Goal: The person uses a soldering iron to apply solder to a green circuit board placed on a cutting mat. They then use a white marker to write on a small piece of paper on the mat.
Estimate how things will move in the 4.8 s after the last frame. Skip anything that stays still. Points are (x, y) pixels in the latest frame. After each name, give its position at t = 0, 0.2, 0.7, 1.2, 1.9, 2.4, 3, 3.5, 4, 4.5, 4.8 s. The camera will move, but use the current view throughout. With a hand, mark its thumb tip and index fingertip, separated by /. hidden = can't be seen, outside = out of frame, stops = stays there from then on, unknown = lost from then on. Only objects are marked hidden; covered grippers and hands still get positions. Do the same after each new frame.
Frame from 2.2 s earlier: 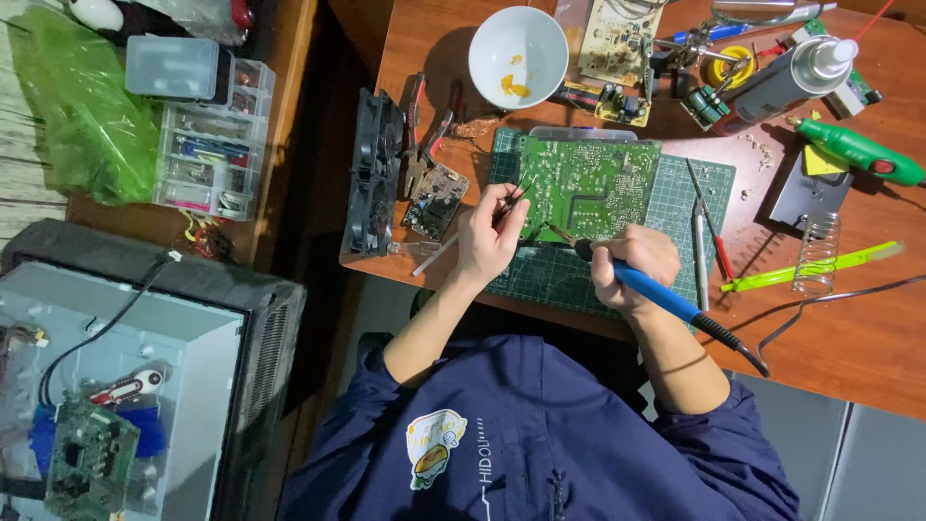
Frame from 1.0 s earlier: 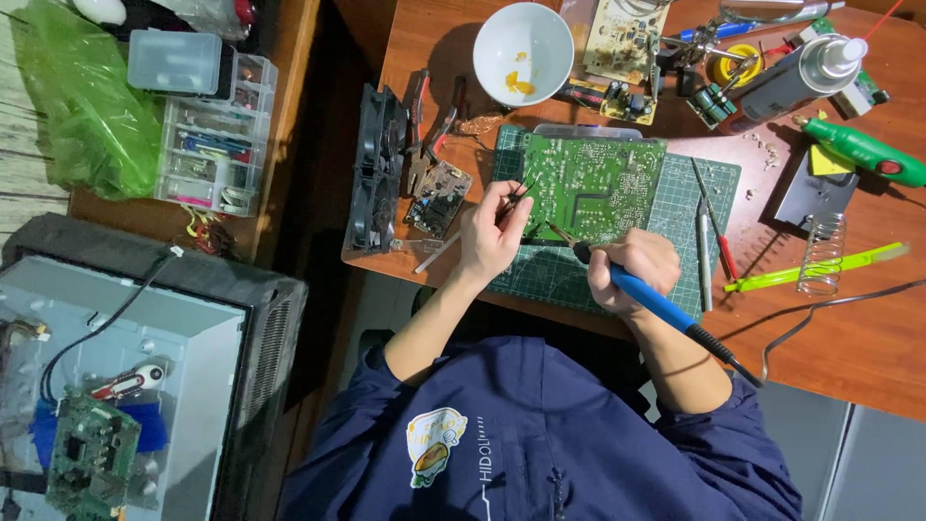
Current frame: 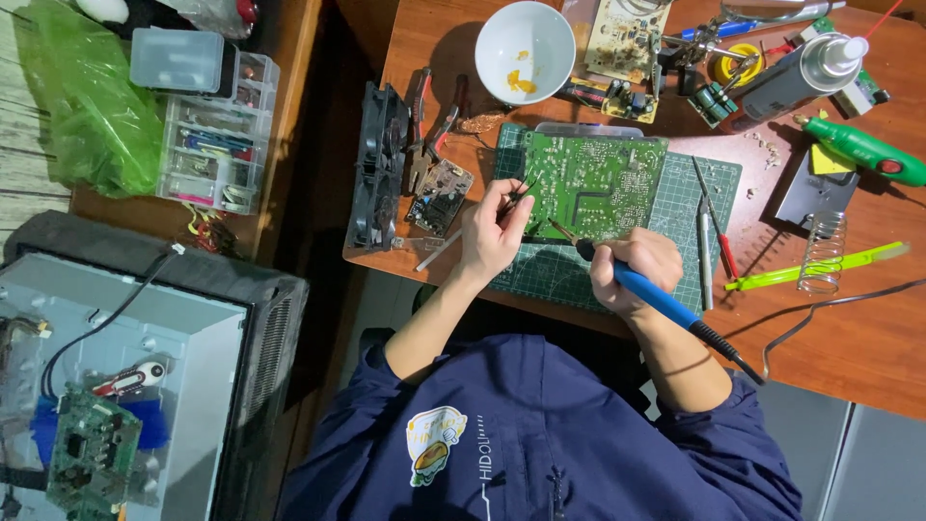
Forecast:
blue soldering iron: (647, 292) (644, 287) (644, 288) (644, 287) (647, 287) (648, 289) (646, 288) (649, 288) (650, 287) (651, 284) (666, 279)
right hand: (606, 244)/(603, 260) (604, 240)/(600, 257) (601, 241)/(600, 259) (601, 240)/(599, 257) (605, 239)/(603, 258) (604, 244)/(603, 260) (601, 242)/(601, 260) (604, 239)/(604, 258) (607, 239)/(605, 257) (608, 237)/(607, 257) (623, 233)/(619, 251)

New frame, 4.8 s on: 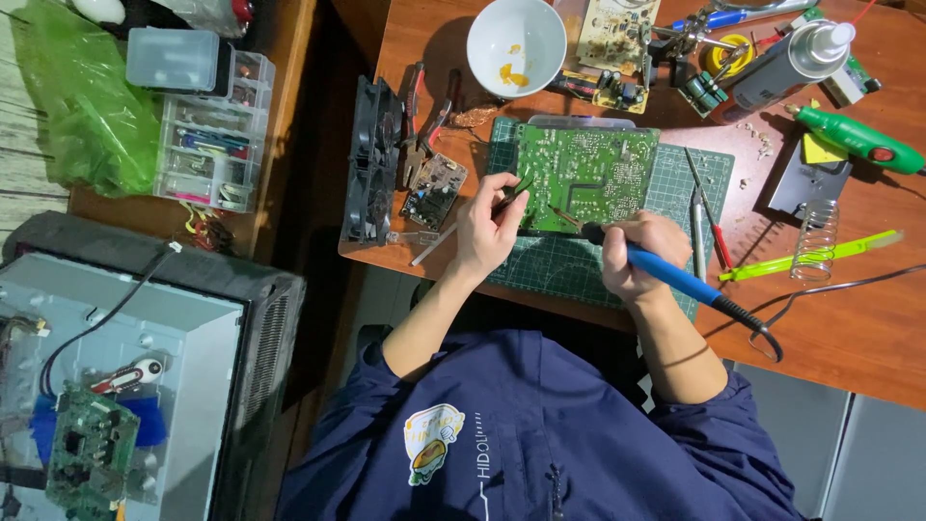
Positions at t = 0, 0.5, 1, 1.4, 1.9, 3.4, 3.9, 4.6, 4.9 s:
blue soldering iron: (658, 268) (719, 247) (766, 281) (768, 278) (758, 276) (687, 248) (670, 262) (649, 273) (649, 272)
black tweezers: (508, 198) (549, 237) (618, 262) (616, 259) (612, 259) (499, 220) (507, 223) stops
left hand: (525, 195)/(519, 187) (563, 239)/(554, 229) (622, 269)/(626, 253) (618, 267)/(620, 256) (621, 261)/(618, 257) (503, 221)/(505, 227) (511, 224)/(511, 226) stops
right hand: (615, 223)/(612, 240) (683, 206)/(664, 215) (727, 234)/(704, 235) (724, 230)/(700, 234) (714, 229)/(692, 235) (640, 204)/(640, 205) (628, 215)/(632, 232) (603, 228)/(616, 256) (602, 229)/(617, 258)

